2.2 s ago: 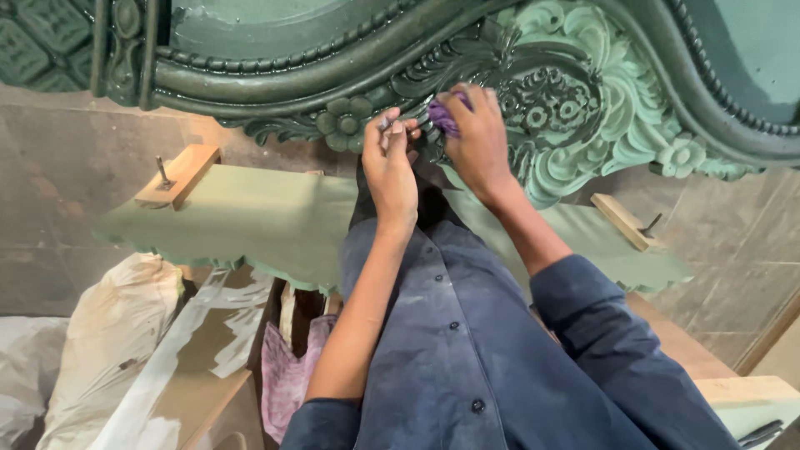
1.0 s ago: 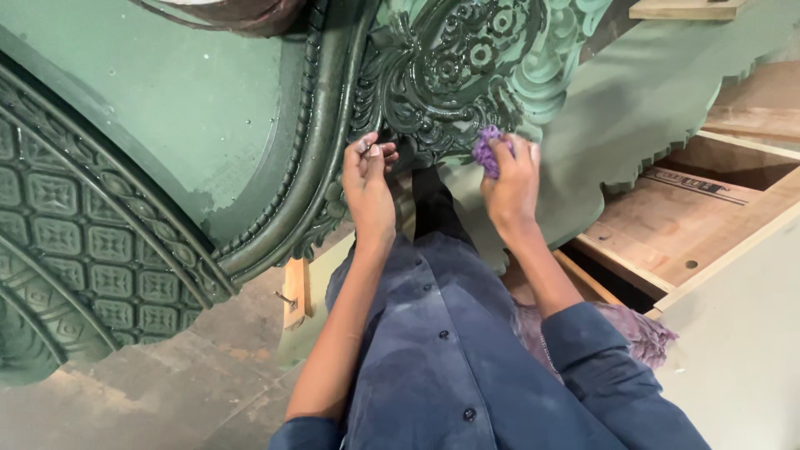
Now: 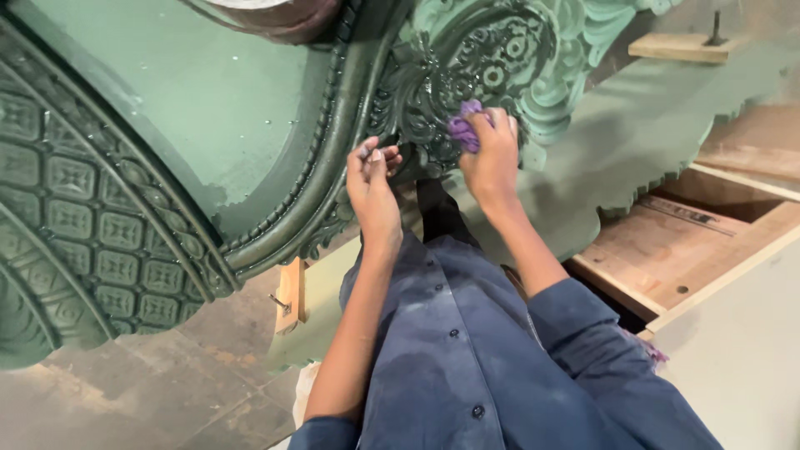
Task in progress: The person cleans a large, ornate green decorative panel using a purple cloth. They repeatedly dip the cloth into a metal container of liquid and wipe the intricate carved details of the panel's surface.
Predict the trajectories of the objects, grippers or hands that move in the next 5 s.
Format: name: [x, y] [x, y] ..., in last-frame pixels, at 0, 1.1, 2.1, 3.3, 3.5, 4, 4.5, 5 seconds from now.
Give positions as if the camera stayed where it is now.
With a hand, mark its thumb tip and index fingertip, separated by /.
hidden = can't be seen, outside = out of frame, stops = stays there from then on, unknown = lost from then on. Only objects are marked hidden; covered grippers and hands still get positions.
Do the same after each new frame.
purple cloth: [466, 126] [439, 28] [458, 78] [482, 24] [474, 81] [492, 100] [508, 80] [532, 49]
small dark brush: [379, 145] [371, 138] [368, 146] [406, 113] [436, 92] [450, 88] hidden hidden
left hand: [376, 151]/[378, 137] [368, 143]/[368, 129] [361, 144]/[359, 129] [406, 112]/[406, 101] [433, 87]/[436, 81] [457, 84]/[454, 74] [476, 86]/[472, 59] [473, 84]/[466, 60]
right hand: [470, 146]/[461, 116] [448, 55]/[431, 31] [468, 100]/[460, 74] [487, 62]/[475, 33] [488, 112]/[471, 94] [501, 141]/[489, 120] [527, 99]/[506, 83] [513, 95]/[511, 72]

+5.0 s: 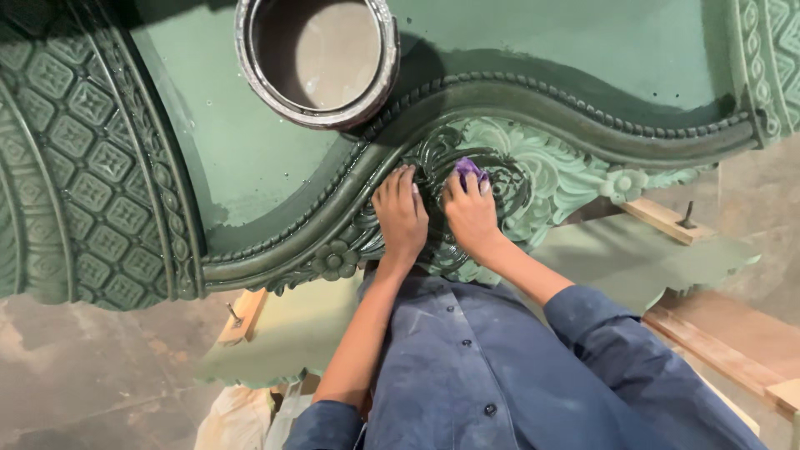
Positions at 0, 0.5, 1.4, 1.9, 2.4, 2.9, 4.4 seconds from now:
purple cloth: [469, 172] [477, 171] [480, 160] [434, 164] [438, 175] [430, 185] [454, 156]
left hand: [414, 187]/[411, 167] [401, 175]/[396, 154] [399, 170]/[393, 150] stops
right hand: [448, 203]/[450, 185] [486, 176]/[482, 150] [490, 178]/[484, 158] [447, 186]/[431, 159] [446, 207]/[432, 184] [445, 214]/[434, 188] [449, 162]/[450, 139]

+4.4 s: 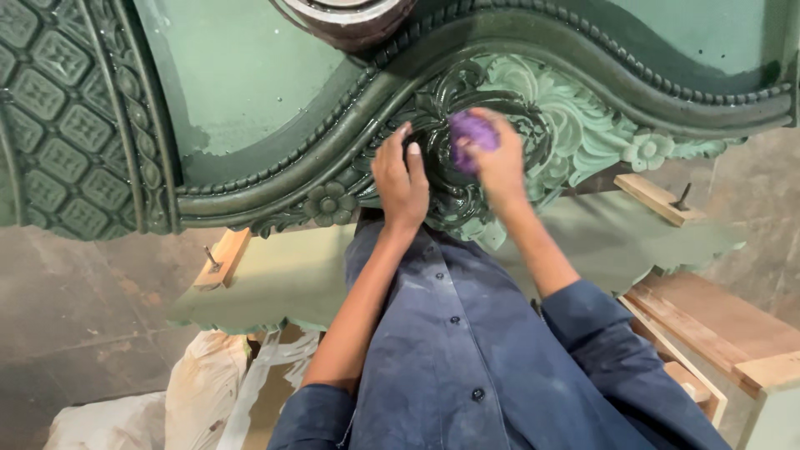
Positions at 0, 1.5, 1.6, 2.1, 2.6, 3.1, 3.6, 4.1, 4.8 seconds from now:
purple cloth: [471, 138] outside outside outside outside outside outside outside [433, 7]
small dark brush: hidden hidden hidden hidden outside outside outside [331, 10] [348, 13]
left hand: [414, 144]/[409, 122] outside outside outside outside outside outside outside outside
right hand: [465, 143]/[468, 118] outside outside outside outside outside outside outside outside

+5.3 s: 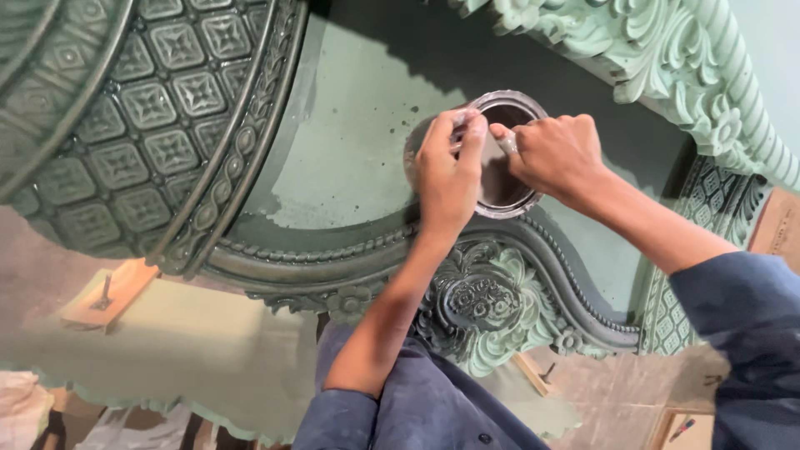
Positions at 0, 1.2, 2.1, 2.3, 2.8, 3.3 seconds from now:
purple cloth: hidden [563, 147] [535, 174] [505, 178] [536, 196] [526, 182]
small dark brush: [459, 134] hidden [477, 165] [465, 164] [462, 158] [472, 167]
left hand: [477, 121]/[476, 115] [533, 136]/[528, 121] [494, 163]/[487, 147] [478, 159]/[478, 150] [474, 150]/[476, 137] [484, 160]/[486, 148]
right hand: [499, 132]/[524, 156] [550, 108]/[558, 135] [538, 178]/[533, 153] [510, 194]/[498, 160] [553, 214]/[529, 193] [529, 177]/[533, 163]

